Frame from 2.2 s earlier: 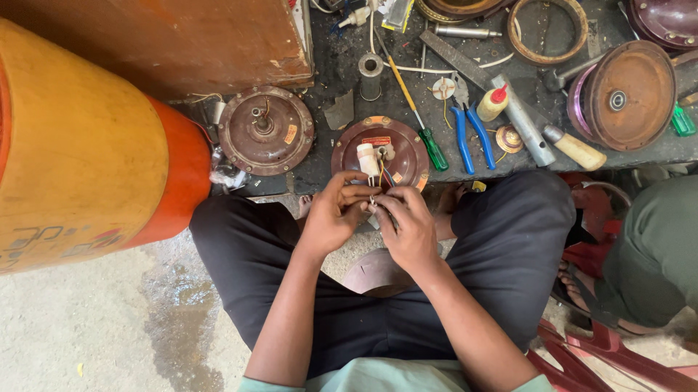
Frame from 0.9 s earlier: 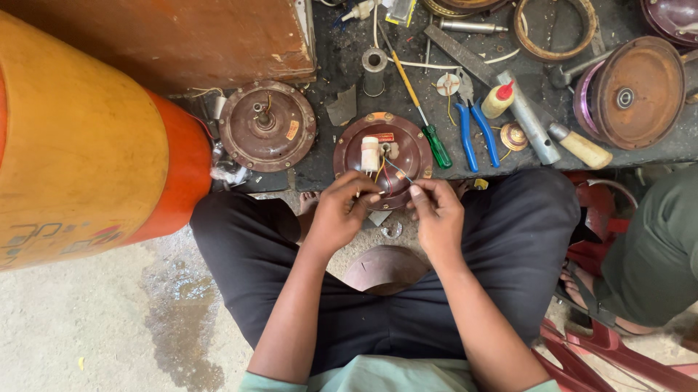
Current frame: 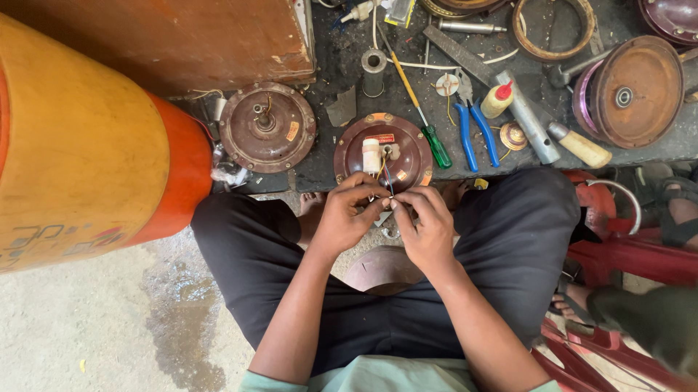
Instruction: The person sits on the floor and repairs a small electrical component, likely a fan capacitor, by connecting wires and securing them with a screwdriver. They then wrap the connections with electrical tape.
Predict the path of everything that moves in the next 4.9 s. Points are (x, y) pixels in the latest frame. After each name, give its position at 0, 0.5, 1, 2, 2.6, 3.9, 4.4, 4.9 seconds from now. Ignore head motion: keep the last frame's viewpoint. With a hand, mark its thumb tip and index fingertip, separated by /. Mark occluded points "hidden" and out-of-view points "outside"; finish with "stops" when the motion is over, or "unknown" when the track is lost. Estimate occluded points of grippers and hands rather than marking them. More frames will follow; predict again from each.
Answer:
right hand: (395, 202)/(398, 197) (396, 204)/(396, 196) (399, 207)/(394, 194) (401, 198)/(403, 196) (400, 199)/(413, 182) (399, 200)/(402, 203) (401, 200)/(404, 192) (421, 196)/(415, 202)

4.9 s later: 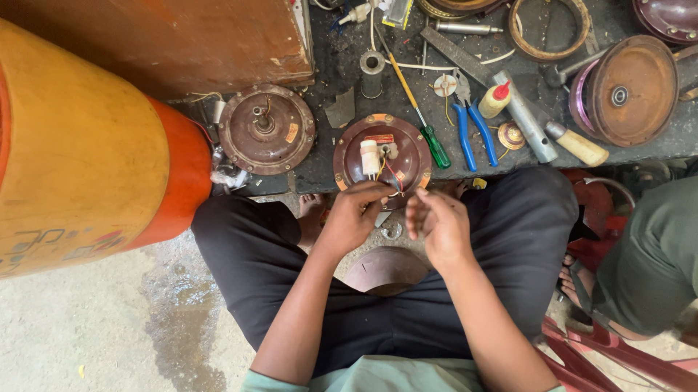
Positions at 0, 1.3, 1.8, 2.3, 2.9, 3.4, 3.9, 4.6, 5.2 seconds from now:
left hand: (380, 205)/(394, 190) (359, 191)/(362, 178) (358, 193)/(360, 188) (382, 189)/(383, 180) (362, 178)/(369, 182) (371, 183)/(377, 192) (378, 197)/(381, 188) (381, 201)/(382, 196) (379, 199)/(383, 195)
right hand: (421, 196)/(415, 202) (377, 200)/(373, 198) (403, 193)/(401, 187) (390, 192)/(393, 182) (391, 193)/(392, 182) (380, 196)/(382, 186) (390, 198)/(392, 192) (387, 202)/(393, 202) (391, 204)/(393, 192)

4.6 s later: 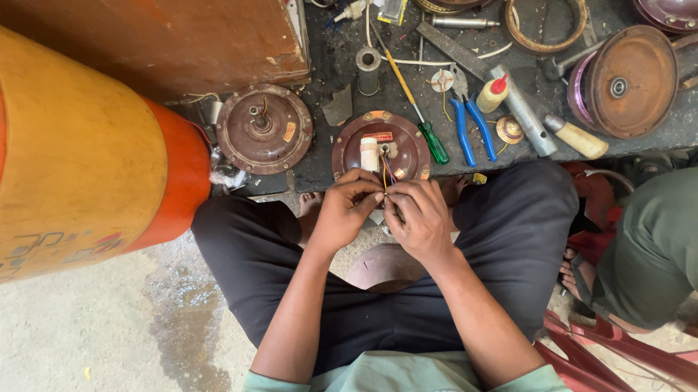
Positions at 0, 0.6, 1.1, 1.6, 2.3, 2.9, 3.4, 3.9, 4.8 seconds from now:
left hand: (381, 197)/(382, 192) (378, 196)/(383, 191) (381, 196)/(388, 189) (381, 194)/(388, 187) (384, 188)/(389, 183) (378, 185)/(376, 170) (380, 188)/(378, 172) (386, 192)/(388, 170) (384, 188)/(387, 181)
right hand: (387, 199)/(393, 198) (391, 200)/(392, 188) (401, 188)/(400, 195) (394, 198)/(397, 183) (395, 195)/(401, 178) (392, 193)/(394, 179) (395, 192)/(394, 200) (400, 190)/(396, 198) (398, 188)/(403, 181)

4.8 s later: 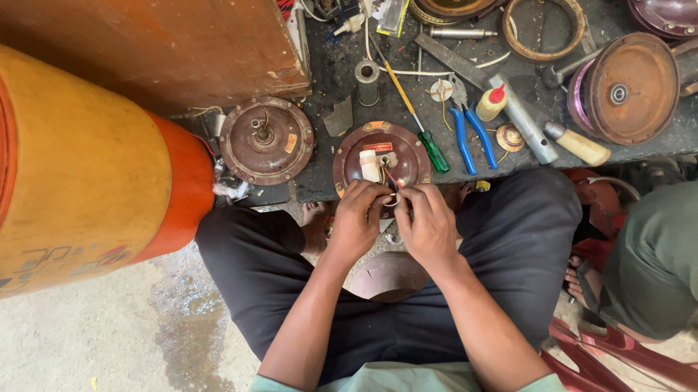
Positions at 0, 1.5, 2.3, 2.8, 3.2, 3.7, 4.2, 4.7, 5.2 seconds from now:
left hand: (385, 198)/(388, 191) (385, 195)/(385, 188) (381, 209)/(376, 169) (379, 204)/(397, 170) (376, 197)/(387, 166) (375, 196)/(384, 167) (381, 205)/(395, 186) (378, 207)/(391, 190) (376, 204)/(388, 190)
right hand: (399, 198)/(404, 190) (399, 202)/(396, 188) (396, 211)/(399, 196) (397, 214)/(396, 204) (394, 210)/(395, 201) (398, 204)/(399, 200) (402, 198)/(405, 197) (414, 191)/(408, 205) (403, 204)/(401, 193)

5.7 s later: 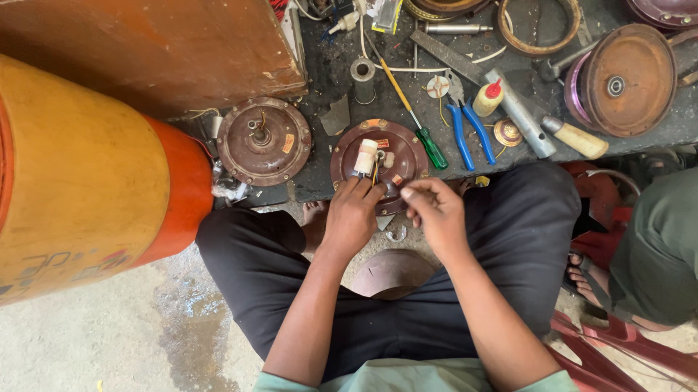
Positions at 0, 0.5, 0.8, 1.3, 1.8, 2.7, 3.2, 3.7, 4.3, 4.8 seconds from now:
maroon fan motor with white capacitor and wires: (380, 164) (379, 165) (379, 165) (379, 166) (378, 166) (372, 160) (362, 151) (367, 155) (377, 164) (375, 165)
left hand: (369, 203)/(382, 188) (369, 205)/(381, 188) (366, 204)/(379, 187) (366, 200)/(378, 184) (376, 196)/(380, 176) (353, 122)/(353, 117) (339, 92)/(340, 95) (345, 109)/(348, 106) (356, 164)/(350, 145) (348, 191)/(349, 177)
right hand: (406, 195)/(408, 192) (395, 199)/(394, 197) (399, 197)/(398, 196) (391, 200)/(392, 191) (396, 192)/(403, 182) (412, 188)/(418, 162) (397, 201)/(404, 164) (404, 199)/(410, 167) (402, 197)/(415, 194) (381, 204)/(387, 192)

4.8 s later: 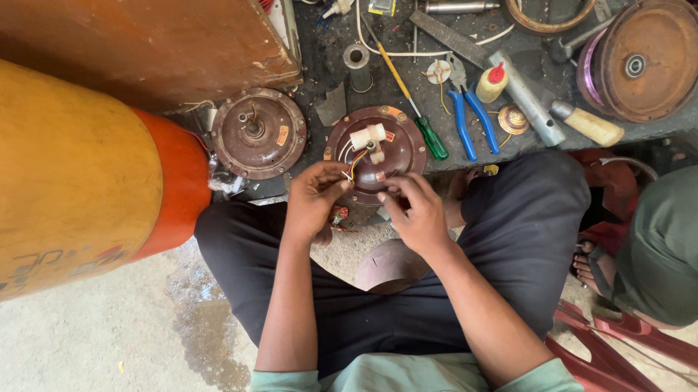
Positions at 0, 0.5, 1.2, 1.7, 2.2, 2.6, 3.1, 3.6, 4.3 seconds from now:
long steel screwdriver with green handle: hidden hidden hidden hidden (519, 46) (458, 177) (446, 241) (443, 234) (435, 235)
left hand: (347, 183)/(348, 168) (359, 187)/(357, 181) (370, 193)/(366, 167) (371, 176)/(371, 169) (373, 177)/(370, 173) (367, 172)/(362, 172) (367, 174)/(363, 174) (366, 173)/(363, 172) (360, 170)/(361, 167)
right hand: (380, 195)/(386, 183) (367, 189)/(373, 183) (386, 186)/(388, 178) (460, 59)/(466, 57) (500, 46)/(511, 6) (489, 218)/(493, 202) (475, 273)/(477, 258) (469, 268)/(473, 253) (454, 271)/(457, 259)

